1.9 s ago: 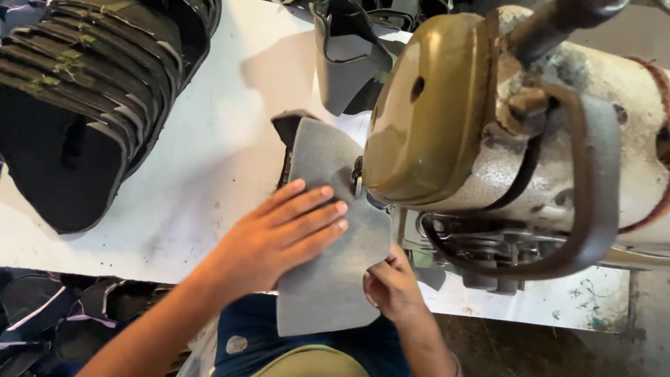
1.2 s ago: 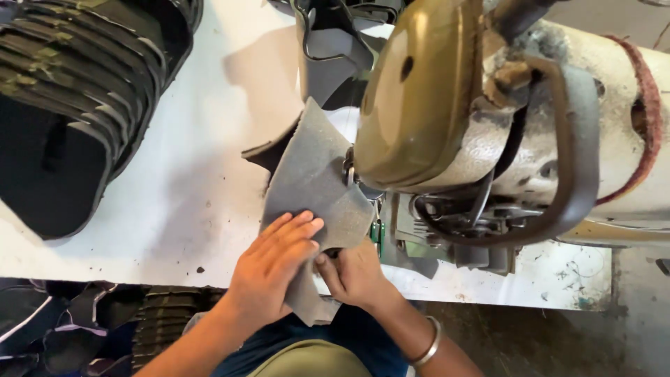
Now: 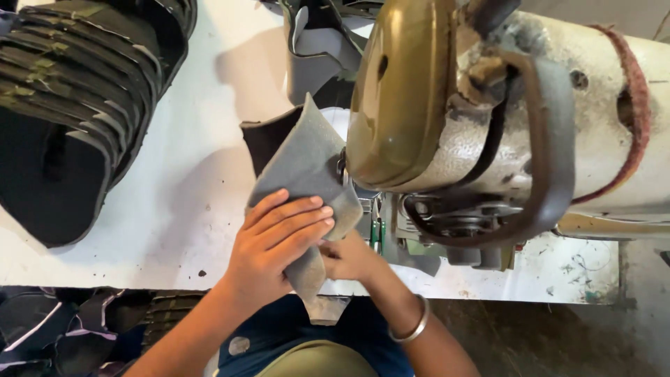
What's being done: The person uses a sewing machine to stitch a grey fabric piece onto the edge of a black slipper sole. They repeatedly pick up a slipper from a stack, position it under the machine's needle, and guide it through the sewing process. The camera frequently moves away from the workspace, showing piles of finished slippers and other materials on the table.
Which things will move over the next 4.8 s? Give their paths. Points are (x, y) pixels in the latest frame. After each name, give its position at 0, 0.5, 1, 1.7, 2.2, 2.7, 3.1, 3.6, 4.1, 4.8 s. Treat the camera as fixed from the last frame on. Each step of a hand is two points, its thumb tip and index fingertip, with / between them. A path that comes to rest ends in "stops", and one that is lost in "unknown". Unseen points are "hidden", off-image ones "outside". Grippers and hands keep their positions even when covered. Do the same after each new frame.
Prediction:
grey fabric piece: (309, 183) (303, 162) (298, 176) (296, 171) (291, 222) (296, 213) (317, 189) (308, 167) (308, 145) (285, 164)
black slipper upper: (267, 141) (264, 131) (246, 175) (248, 191) (349, 249) (270, 255) (271, 199) (247, 204) (250, 196) (269, 206)
left hand: (321, 253)/(328, 221) (305, 210)/(319, 196) (321, 232)/(337, 206) (327, 230)/(343, 199) (317, 279)/(332, 258) (353, 269)/(361, 245) (332, 248)/(350, 225) (316, 235)/(327, 214) (319, 216)/(324, 206) (327, 224)/(331, 199)
right hand: (310, 259)/(303, 225) (280, 244)/(267, 242) (314, 252)/(304, 249) (320, 247)/(312, 235) (328, 267)/(335, 242) (368, 258)/(365, 246) (335, 255)/(347, 225) (312, 248)/(317, 213) (288, 241)/(277, 223) (321, 243)/(307, 237)

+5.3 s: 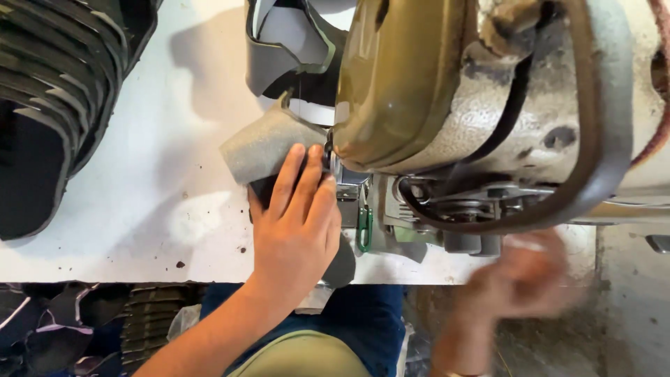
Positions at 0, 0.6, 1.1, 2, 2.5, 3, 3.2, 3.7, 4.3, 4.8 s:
grey fabric piece: (268, 145) (273, 132) (273, 101) (273, 53) stops
black slipper upper: (270, 194) (314, 222) (314, 226) (284, 109) stops
grey fabric piece: hidden hidden hidden hidden hidden hidden (374, 226) (374, 226) (410, 230) (278, 340)
grey-green fabric piece: hidden hidden (479, 226) (479, 226) (406, 200) (415, 211) (420, 209) (411, 199) (476, 230) (411, 193)
left hand: (329, 200)/(326, 183) (330, 180)/(326, 177) (331, 198)/(346, 85) (273, 184)/(256, 150) (364, 249)/(359, 218) (385, 230)/(386, 201) (384, 233)/(389, 205) (387, 234)/(385, 208) (393, 238)/(409, 220) (292, 281)/(284, 272)
right hand: (515, 240)/(540, 232) (668, 237)/outside unknown

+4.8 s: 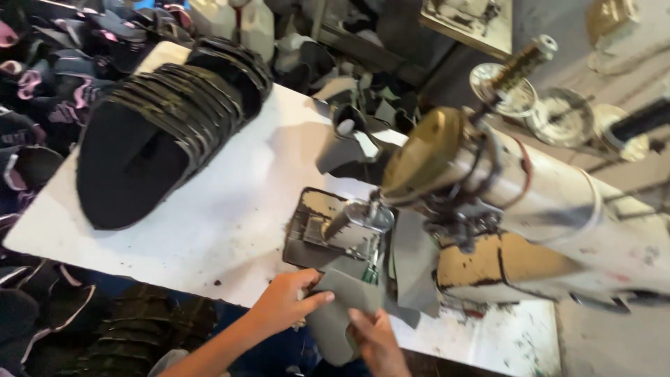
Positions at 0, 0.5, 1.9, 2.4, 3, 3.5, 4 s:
grey fabric piece: (343, 312) (306, 282) (346, 319) (348, 351) (332, 351) (342, 328) (370, 231)
black slipper upper: (128, 165) (128, 165) (80, 201) (233, 266) (263, 255) (274, 256) (333, 196)
left hand: (332, 298)/(322, 293) (282, 101)/(282, 63) (126, 130)/(94, 127) (281, 307)/(274, 286) (285, 331)/(299, 317) (319, 334)/(322, 316) (363, 230)/(368, 200)
right hand: (358, 309)/(348, 294) (321, 288)/(327, 280) (365, 311)/(362, 298) (362, 323)/(356, 318) (335, 321)/(339, 324) (345, 310)/(360, 302) (366, 238)/(371, 229)

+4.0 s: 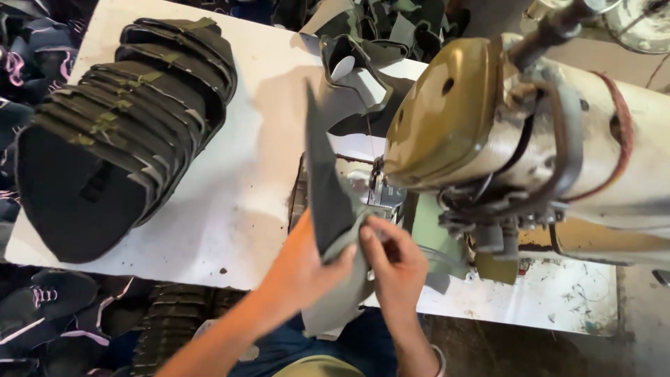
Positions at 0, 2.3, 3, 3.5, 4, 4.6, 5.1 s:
grey fabric piece: (340, 285) (376, 239) (360, 239) (355, 237) (351, 219) (346, 204) (354, 189)
black slipper upper: (327, 183) (320, 159) (316, 178) (300, 164) (326, 139) (312, 166) (316, 164)
left hand: (350, 248)/(351, 212) (370, 225)/(346, 192) (346, 273)/(369, 252) (352, 278)/(376, 246) (345, 247)/(372, 211) (332, 270)/(340, 246) (357, 236)/(344, 214)
right hand: (365, 240)/(370, 226) (593, 292)/(606, 276) (422, 268)/(388, 266) (397, 281)/(380, 253) (371, 281)/(358, 253) (339, 270)/(341, 253) (375, 235)/(360, 245)

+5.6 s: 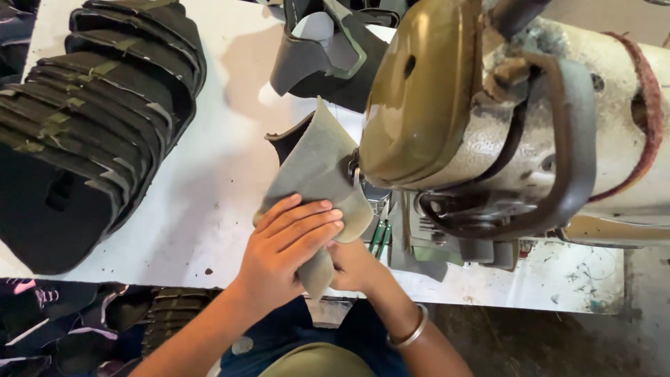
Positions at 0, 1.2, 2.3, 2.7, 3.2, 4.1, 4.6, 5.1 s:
grey fabric piece: (319, 183) (308, 172) (303, 207) (297, 205) (313, 191) (314, 181) (324, 176) (322, 153)
black slipper upper: (286, 141) hidden (353, 239) (322, 235) (283, 230) (282, 214) (280, 177) (264, 184)
left hand: (325, 246)/(337, 224) (332, 239)/(344, 211) (318, 270)/(332, 238) (355, 262)/(360, 235) (353, 252)/(361, 233) (361, 253)/(369, 226) (328, 239)/(345, 215) (317, 220)/(333, 199)
right hand: (312, 260)/(307, 234) (327, 263)/(317, 260) (342, 263)/(348, 233) (374, 261)/(381, 255) (392, 231)/(381, 213) (360, 238)/(366, 218) (331, 258)/(338, 227) (294, 241)/(280, 232)

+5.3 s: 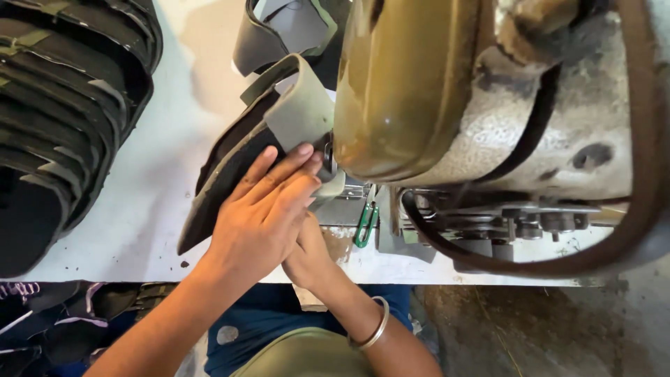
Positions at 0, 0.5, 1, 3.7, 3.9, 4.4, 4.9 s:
grey fabric piece: (304, 115) (292, 98) (279, 113) (270, 58) stops
black slipper upper: (230, 173) (251, 154) (259, 168) (309, 77) stops
grey-green fabric piece: hidden hidden hidden (491, 237) (491, 237) (415, 202) (370, 304)
left hand: (305, 195)/(312, 179) (311, 177)/(315, 162) (311, 196)/(315, 167) (256, 170)/(244, 140) (253, 249)/(238, 224) (376, 279)/(372, 248) (343, 279)/(343, 262)
right hand: (275, 223)/(264, 202) (290, 211)/(285, 213) (309, 213)/(295, 207) outside (543, 248)/(542, 243) (424, 242)/(415, 210) (372, 354)/(361, 330)

